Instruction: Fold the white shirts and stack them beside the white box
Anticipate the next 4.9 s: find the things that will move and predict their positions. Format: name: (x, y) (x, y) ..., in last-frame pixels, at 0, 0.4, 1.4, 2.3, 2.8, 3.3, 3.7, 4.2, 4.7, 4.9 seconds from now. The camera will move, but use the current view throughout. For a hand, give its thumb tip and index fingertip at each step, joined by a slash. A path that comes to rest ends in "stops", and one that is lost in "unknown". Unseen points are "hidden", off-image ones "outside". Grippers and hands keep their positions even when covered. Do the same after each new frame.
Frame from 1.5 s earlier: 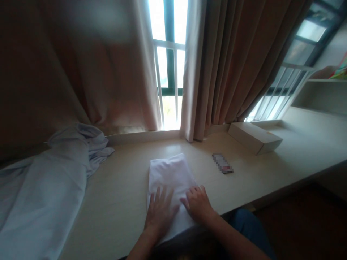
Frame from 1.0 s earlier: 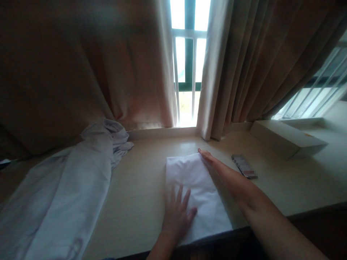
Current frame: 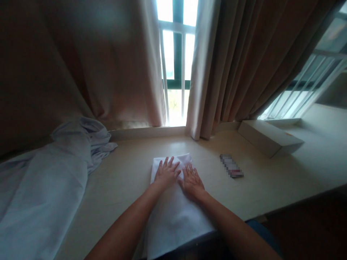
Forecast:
left hand: (178, 172)/(177, 164) (171, 171)/(163, 164) (170, 171)/(159, 164) stops
right hand: (179, 180)/(183, 168) (181, 173)/(184, 166) (184, 150)/(186, 148) (184, 157)/(183, 157) (189, 155)/(187, 153) (185, 146)/(186, 151) (175, 166)/(181, 157) (176, 160)/(183, 154) (176, 160)/(181, 153) (176, 174)/(180, 163)

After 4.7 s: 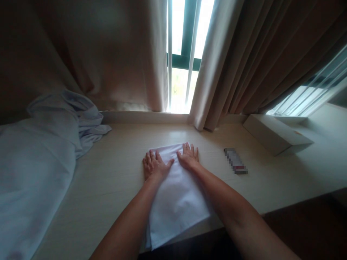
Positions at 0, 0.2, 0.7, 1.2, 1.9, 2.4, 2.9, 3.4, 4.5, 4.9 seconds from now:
folded white shirt: (175, 188) (175, 188) (175, 189) (175, 187) (174, 189) (174, 209) (174, 197) (174, 198) (174, 196) (177, 196)
right hand: (179, 151)/(184, 144) (178, 166)/(183, 154) (194, 201)/(197, 183) (193, 204)/(197, 185) (194, 207)/(197, 187) (202, 186)/(200, 183) (197, 152)/(194, 151) (195, 151)/(194, 153) (193, 152)/(192, 153) (195, 150)/(196, 149)

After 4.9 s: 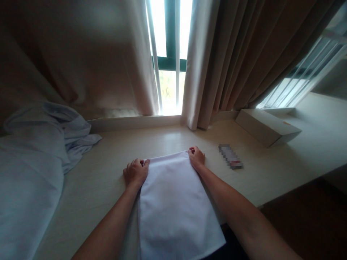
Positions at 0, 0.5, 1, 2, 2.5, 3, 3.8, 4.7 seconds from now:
folded white shirt: (175, 199) (174, 200) (175, 202) (176, 202) (178, 199) (176, 193) (177, 192) (180, 188)
left hand: (148, 160)/(144, 164) (147, 160)/(142, 162) (177, 174)/(173, 162) (178, 174)/(173, 161) (178, 172)/(171, 159) (173, 168)/(166, 157) (155, 182)/(149, 168) (154, 182)/(148, 169)
right hand: (189, 150)/(190, 150) (186, 152)/(189, 152) (186, 152)/(189, 152) (187, 149)/(187, 151) (185, 147)/(186, 144) (175, 170)/(178, 159) (172, 179)/(173, 163) outside/(167, 226)

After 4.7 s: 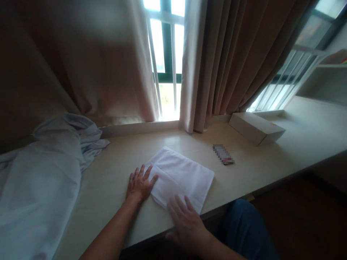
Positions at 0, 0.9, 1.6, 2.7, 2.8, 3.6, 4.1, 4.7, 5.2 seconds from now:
folded white shirt: (178, 179) (178, 188) (183, 185) (167, 195) (167, 195) (173, 190) (176, 194) (176, 190) (177, 189)
left hand: (156, 176)/(151, 166) (181, 227)/(185, 202) (144, 198)/(149, 185) (147, 178)/(147, 181) (146, 178)/(147, 180) (147, 198)/(148, 196) (154, 181)/(149, 181) (154, 180)/(154, 181) (155, 181)/(153, 178)
right hand: (168, 237)/(167, 206) (211, 227)/(197, 215) (211, 171)/(205, 171) (203, 172)/(205, 171) (202, 173)/(205, 172) (192, 178)/(189, 172) (194, 169)/(195, 165) (193, 165)/(195, 161) (193, 165)/(196, 161)

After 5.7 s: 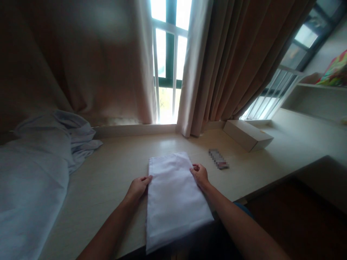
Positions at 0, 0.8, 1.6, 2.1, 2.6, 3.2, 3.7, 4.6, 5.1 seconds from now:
left hand: (154, 177)/(154, 180) (152, 207)/(146, 215) (160, 220)/(158, 210) (153, 201)/(148, 200) (151, 190)/(147, 183) (164, 189)/(158, 175) (167, 197)/(168, 181) (154, 184)/(149, 189) (160, 187)/(161, 187)
right hand: (191, 169)/(193, 166) (194, 165)/(194, 166) (193, 167)/(194, 167) (193, 167)/(194, 166) (193, 168)/(193, 167) (189, 169)/(191, 163) (183, 186)/(183, 173) (189, 176)/(191, 176) (190, 178)/(189, 176)

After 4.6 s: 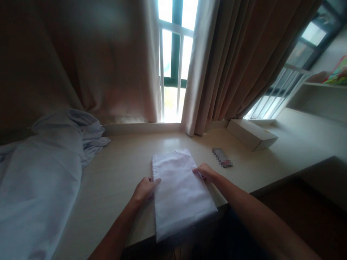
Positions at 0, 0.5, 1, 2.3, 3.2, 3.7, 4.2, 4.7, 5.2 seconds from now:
folded white shirt: (178, 188) (181, 190) (180, 183) (182, 190) (181, 163) (180, 125) (184, 196) stops
left hand: (162, 179)/(157, 184) (168, 182)/(168, 182) (162, 175)/(158, 172) (166, 210)/(154, 194) (166, 164)/(165, 162) (160, 127)/(154, 116) (154, 234)/(167, 229) (167, 193)/(161, 191) (162, 208)/(155, 207)
right hand: (194, 172)/(196, 172) (195, 174)/(194, 172) (197, 166)/(195, 165) (205, 197)/(210, 178) (199, 155)/(194, 151) (203, 128)/(200, 121) (217, 210)/(211, 207) (212, 207)/(211, 204) (213, 217)/(210, 210)

